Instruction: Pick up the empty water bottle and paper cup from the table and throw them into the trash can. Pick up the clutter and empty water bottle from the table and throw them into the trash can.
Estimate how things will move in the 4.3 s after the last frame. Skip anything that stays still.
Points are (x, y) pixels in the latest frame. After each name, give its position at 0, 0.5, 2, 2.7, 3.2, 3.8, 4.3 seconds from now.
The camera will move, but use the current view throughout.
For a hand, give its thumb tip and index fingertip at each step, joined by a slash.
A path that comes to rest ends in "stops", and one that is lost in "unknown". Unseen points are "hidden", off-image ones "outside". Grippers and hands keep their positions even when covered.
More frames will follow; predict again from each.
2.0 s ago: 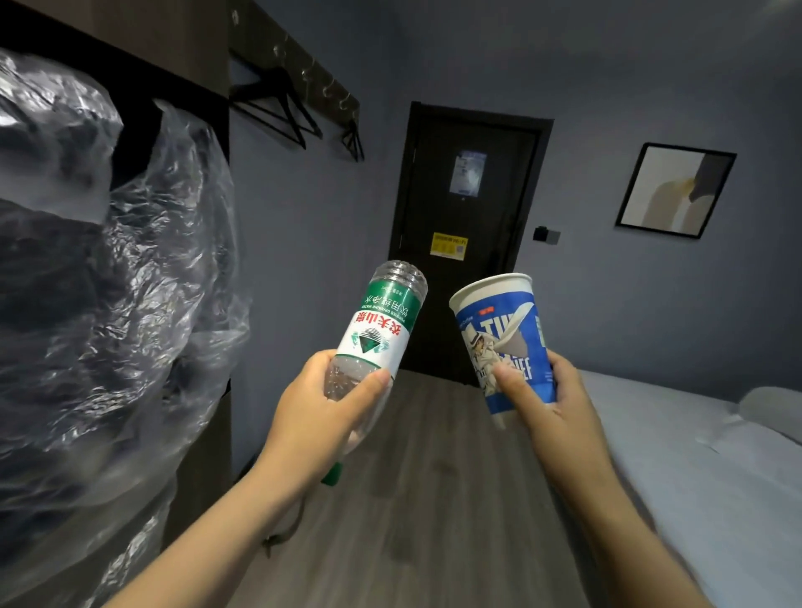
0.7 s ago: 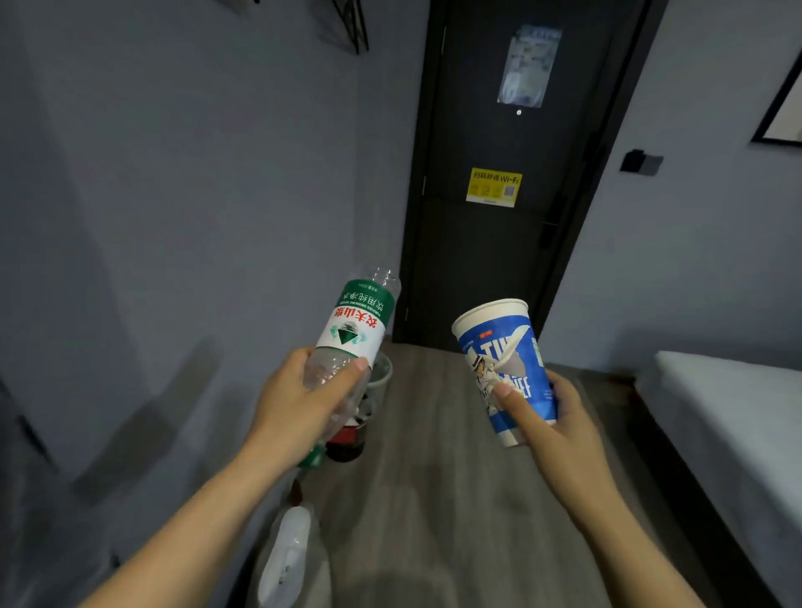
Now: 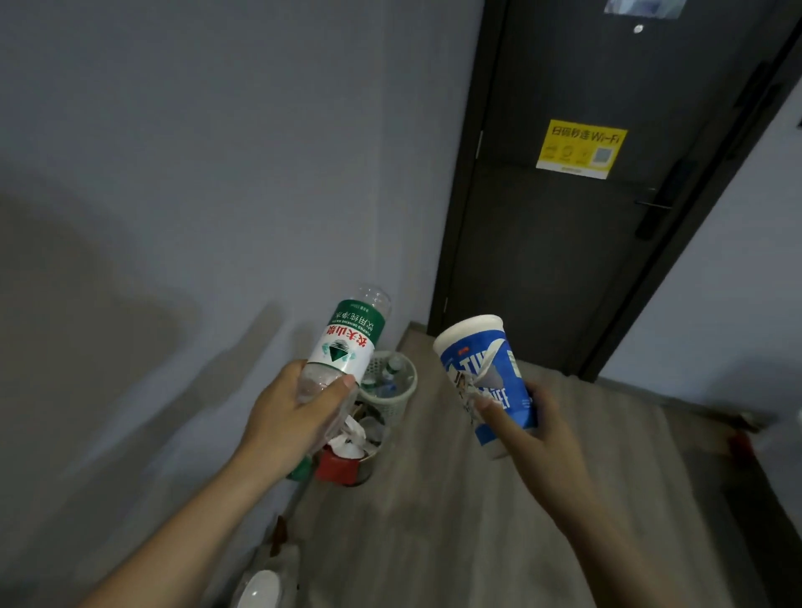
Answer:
green-label water bottle: (338, 362) (341, 283) (328, 390) (328, 396) (353, 364) (386, 331) (386, 331)
blue and white paper cup: (486, 382) (424, 296) (354, 394) (349, 409) (363, 409) stops
left hand: (347, 376)/(329, 367) (351, 289)/(336, 292) (334, 412)/(317, 417) (334, 415)/(316, 420) (358, 382)/(340, 382) (382, 356)/(376, 354) (375, 309)/(371, 304)
right hand: (486, 404)/(499, 383) (423, 304)/(434, 300) (356, 400)/(364, 389) (355, 416)/(362, 401) (389, 395)/(395, 387) (419, 373)/(427, 366) (411, 318)/(415, 311)

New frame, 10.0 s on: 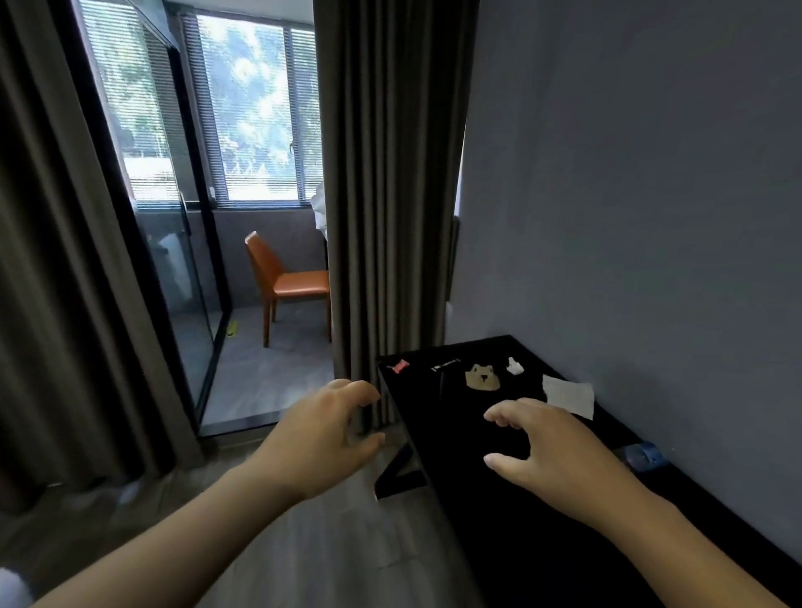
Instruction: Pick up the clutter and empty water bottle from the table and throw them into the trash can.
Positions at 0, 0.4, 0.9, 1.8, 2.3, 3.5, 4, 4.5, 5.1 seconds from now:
small red wrapper: (400, 366) (400, 366) (400, 366) (400, 366) (403, 365) (447, 368) (447, 371) (452, 371) (456, 366)
black coffee sachet: (445, 365) (445, 365) (445, 365) (445, 365) (445, 365) (452, 361) (455, 366) (460, 368) (466, 362)
left hand: (387, 433)/(386, 391) (381, 365)/(382, 345) (374, 331)/(378, 320) (403, 338)/(401, 336) (405, 361)/(401, 358) (445, 367)/(446, 362) (445, 370)/(448, 361) (451, 370)/(451, 364) (459, 364)/(458, 361)
right hand: (482, 453)/(476, 410) (442, 380)/(444, 357) (420, 349)/(428, 337) (442, 341)/(450, 335) (436, 343)/(446, 342) (475, 373)/(485, 373) (474, 375)/(484, 375) (481, 380)/(491, 380) (483, 380)/(492, 379)

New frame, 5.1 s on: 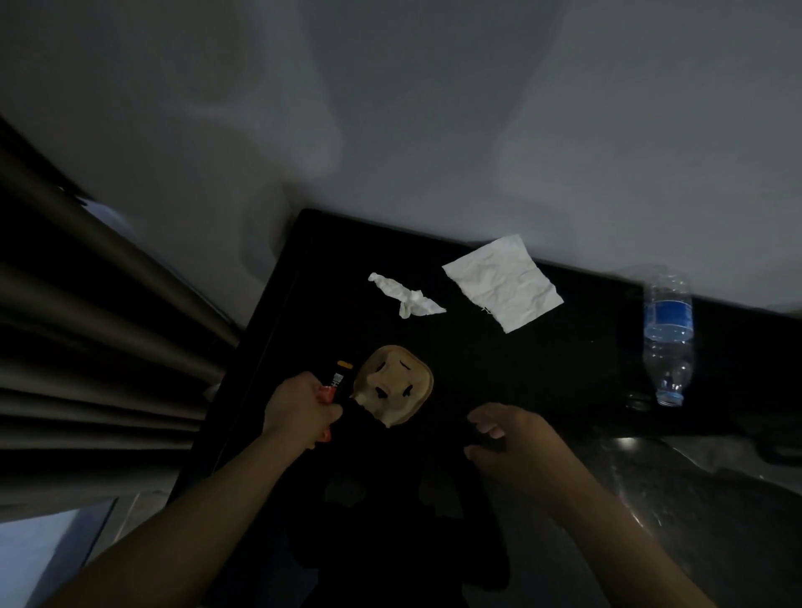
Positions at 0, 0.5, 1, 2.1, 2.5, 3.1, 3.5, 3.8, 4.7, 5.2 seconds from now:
small red wrapper: (326, 404) (396, 309) (411, 303) (400, 333) (455, 300) (489, 305) (502, 296) (492, 314) (370, 387) (381, 418)
black coffee sachet: (337, 380) (411, 301) (426, 331) (434, 309) (491, 267) (518, 275) (519, 277) (515, 280) (393, 333) (399, 370)
small crumpled white tissue: (407, 297) (407, 297) (423, 295) (423, 294) (477, 252) (511, 251) (507, 253) (507, 264) (374, 322) (389, 354)
flat white paper napkin: (504, 282) (504, 282) (504, 282) (504, 282) (504, 282) (504, 282) (529, 289) (526, 287) (416, 339) (419, 375)
left hand: (339, 408)/(323, 394) (401, 322)/(396, 302) (420, 323)/(419, 285) (417, 323)/(407, 316) (476, 279)/(468, 279) (531, 296)/(493, 254) (524, 313)/(500, 262) (511, 300)/(498, 271) (391, 359)/(380, 326) (398, 395)/(388, 361)
right hand: (462, 450)/(460, 418) (486, 437)/(490, 412) (503, 440)/(507, 417) (509, 443)/(514, 418) (528, 437)/(532, 409) (545, 434)/(548, 410) (538, 430)/(541, 406) (535, 431)/(541, 407) (482, 470)/(486, 438) (474, 502)/(482, 471)

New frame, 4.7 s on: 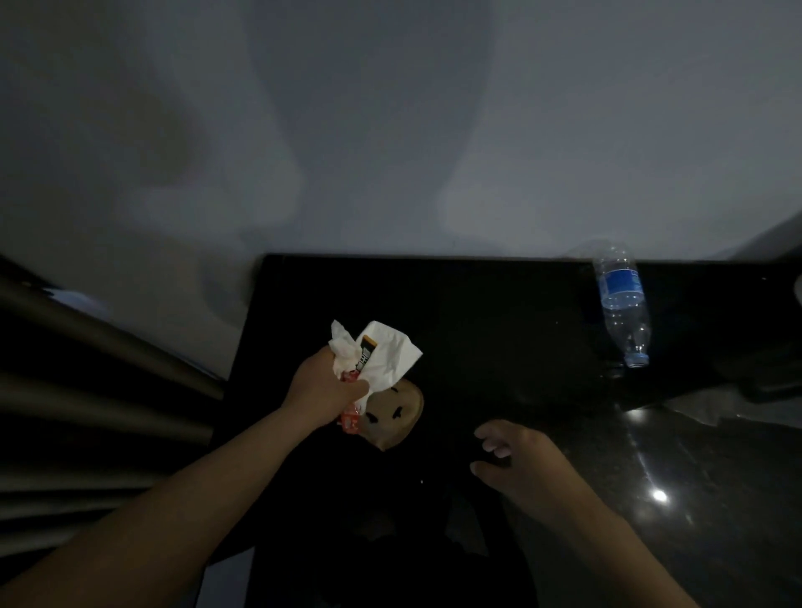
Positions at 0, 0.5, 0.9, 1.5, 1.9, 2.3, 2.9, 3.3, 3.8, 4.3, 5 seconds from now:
small red wrapper: (351, 411) (368, 439) (378, 444) (380, 453) (392, 435) (431, 394) (481, 344) (474, 334) (453, 332) (572, 456) hidden
black coffee sachet: (363, 355) (376, 388) hidden hidden hidden hidden hidden hidden hidden (644, 308) hidden
small crumpled white tissue: (343, 349) (364, 376) (375, 375) (386, 376) (383, 348) (421, 299) (474, 259) (463, 250) (442, 233) (613, 279) hidden
flat white paper napkin: (388, 356) (399, 387) (405, 386) (406, 383) (417, 365) (452, 323) (492, 293) (483, 285) (485, 269) (680, 340) hidden
brown cardboard cup holder: (390, 412) (390, 412) (390, 412) (405, 418) (435, 390) (485, 346) (531, 303) (521, 294) (514, 287) (745, 440) hidden
blue-label water bottle: (623, 303) (623, 303) (623, 303) (623, 303) (623, 303) (623, 303) (620, 303) (608, 308) (629, 316) outside hidden
left hand: (366, 379)/(351, 351) (379, 413)/(365, 382) (395, 417)/(370, 375) (400, 420)/(370, 385) (421, 399)/(394, 380) (471, 355)/(445, 319) (516, 310)/(493, 290) (509, 301)/(489, 280) (497, 295)/(478, 271) (702, 443)/(680, 374) unknown
right hand: (470, 467)/(469, 435) (468, 499)/(470, 468) (481, 507)/(482, 475) (497, 500)/(500, 469) (529, 489)/(530, 456) (584, 415)/(589, 386) (611, 310)/(649, 284) (595, 318)/(638, 288) (607, 322)/(668, 294) outside unknown

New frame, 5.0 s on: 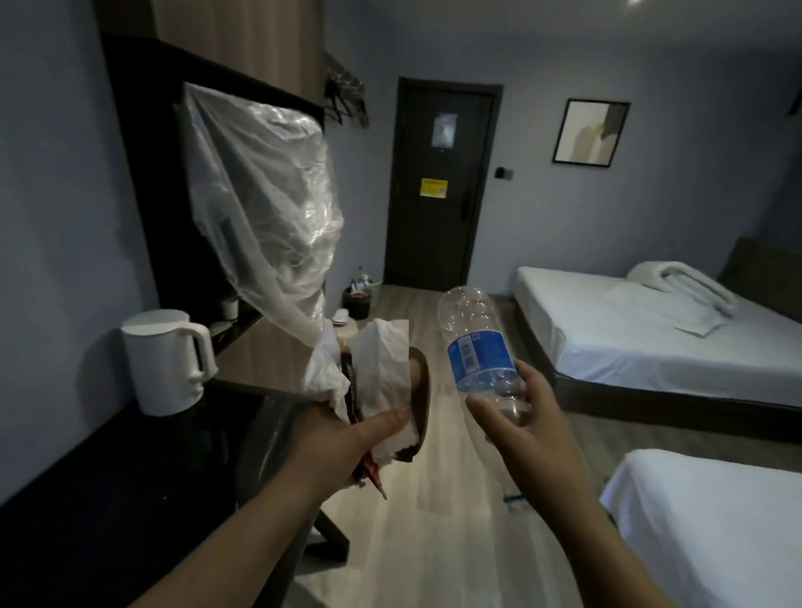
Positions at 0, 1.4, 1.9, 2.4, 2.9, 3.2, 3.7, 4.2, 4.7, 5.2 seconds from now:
small red wrapper: (371, 471) (431, 235) (426, 222) (417, 207) (414, 200) (403, 201) (387, 203) (387, 209) (373, 220) (367, 240)
black coffee sachet: (348, 379) (422, 208) (418, 201) (411, 192) (408, 187) (397, 189) (382, 193) (381, 201) (367, 215) (361, 237)
small crumpled white tissue: (326, 374) (414, 205) (412, 198) (406, 190) (404, 184) (393, 187) (379, 191) (378, 199) (364, 214) (358, 236)
flat white paper napkin: (383, 381) (434, 209) (427, 201) (418, 192) (414, 187) (402, 189) (387, 193) (385, 201) (370, 215) (365, 238)
brown cardboard cup holder: (415, 399) (445, 214) (435, 205) (425, 194) (420, 189) (408, 191) (391, 195) (389, 203) (375, 216) (369, 238)
blue-label water bottle: (486, 382) (478, 209) (459, 202) (445, 191) (437, 185) (426, 185) (407, 191) (404, 199) (388, 212) (382, 232)
left hand: (409, 416)/(385, 388) (444, 218)/(434, 218) (434, 209)/(429, 207) (424, 195)/(420, 199) (420, 190)/(414, 190) (407, 192)/(402, 191) (391, 196)/(387, 197) (388, 203)/(385, 203) (374, 216)/(371, 218) (369, 238)/(366, 240)
right hand: (467, 399)/(502, 351) (471, 215)/(487, 201) (455, 206)/(466, 196) (442, 195)/(451, 187) (435, 188)/(441, 182) (424, 187)/(429, 182) (406, 194)/(408, 188) (403, 199)/(405, 197) (387, 212)/(389, 210) (381, 233)/(382, 231)

